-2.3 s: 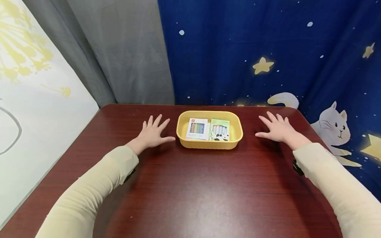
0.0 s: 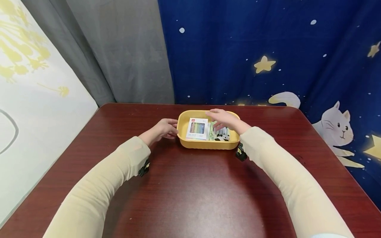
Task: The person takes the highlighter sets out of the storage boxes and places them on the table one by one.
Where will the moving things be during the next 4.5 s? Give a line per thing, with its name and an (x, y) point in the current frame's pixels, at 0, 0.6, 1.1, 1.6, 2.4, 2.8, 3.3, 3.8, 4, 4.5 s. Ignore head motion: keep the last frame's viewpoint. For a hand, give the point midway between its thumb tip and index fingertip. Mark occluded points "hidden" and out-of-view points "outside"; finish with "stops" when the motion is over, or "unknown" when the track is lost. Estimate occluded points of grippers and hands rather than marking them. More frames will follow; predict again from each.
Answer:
white box of highlighters: (198, 128) (198, 128) (196, 128) (194, 129) (193, 129) (193, 129) (192, 128) (193, 128) (193, 126) (197, 117)
right hand: (205, 112) (202, 115) (200, 115) (198, 116) (199, 117) (197, 123) (194, 125) (196, 124) (196, 122) (203, 113)

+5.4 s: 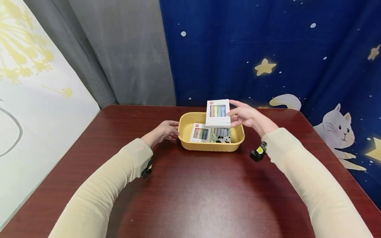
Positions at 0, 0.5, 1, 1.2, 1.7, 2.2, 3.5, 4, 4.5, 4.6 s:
white box of highlighters: (218, 112) (233, 112) (246, 119) (252, 124) (261, 136) (260, 148) (247, 171) (243, 173) stops
right hand: (225, 108) (240, 108) (255, 115) (260, 119) (269, 131) (267, 143) (253, 165) (250, 166) stops

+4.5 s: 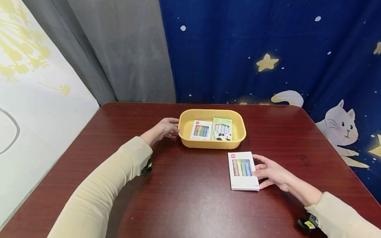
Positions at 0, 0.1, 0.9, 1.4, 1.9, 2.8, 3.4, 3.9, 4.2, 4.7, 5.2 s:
right hand: (250, 164) (249, 165) (250, 168) (252, 164) (256, 149) (239, 116) (222, 107) (207, 110) (200, 115) stops

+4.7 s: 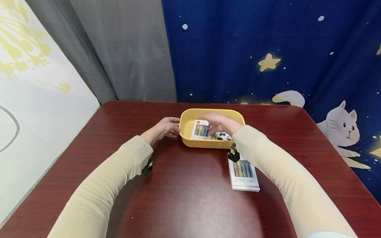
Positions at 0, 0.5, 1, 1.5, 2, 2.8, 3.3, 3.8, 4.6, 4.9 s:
white box of highlighters: (202, 130) (201, 131) (197, 130) (197, 131) (196, 130) (195, 128) (195, 127) (195, 128) (196, 127) (199, 124)
right hand: (197, 116) (199, 116) (198, 117) (197, 120) (196, 120) (198, 122) (195, 127) (198, 122) (199, 122) (203, 117)

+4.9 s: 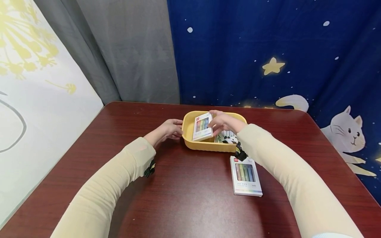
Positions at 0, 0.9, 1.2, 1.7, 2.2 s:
white box of highlighters: (202, 126) (216, 111) (225, 109) (241, 110) (255, 114)
right hand: (206, 119) (221, 104) (231, 101) (248, 102) (263, 107)

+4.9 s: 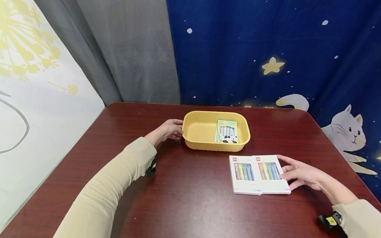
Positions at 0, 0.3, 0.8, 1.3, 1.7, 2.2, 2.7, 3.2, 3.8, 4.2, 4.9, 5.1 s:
white box of highlighters: (245, 175) (241, 174) (234, 174) (229, 174) stops
white box of highlighters: (271, 174) (266, 174) (259, 174) (255, 175) stops
left hand: (180, 127) (180, 127) (180, 127) (180, 128) (180, 127) (180, 127) (181, 127) (181, 127) (181, 127) (180, 127) (180, 119) (183, 115)
right hand: (276, 166) (272, 167) (264, 168) (260, 169) (261, 168) (264, 154) (261, 136) (251, 120) (241, 124) stops

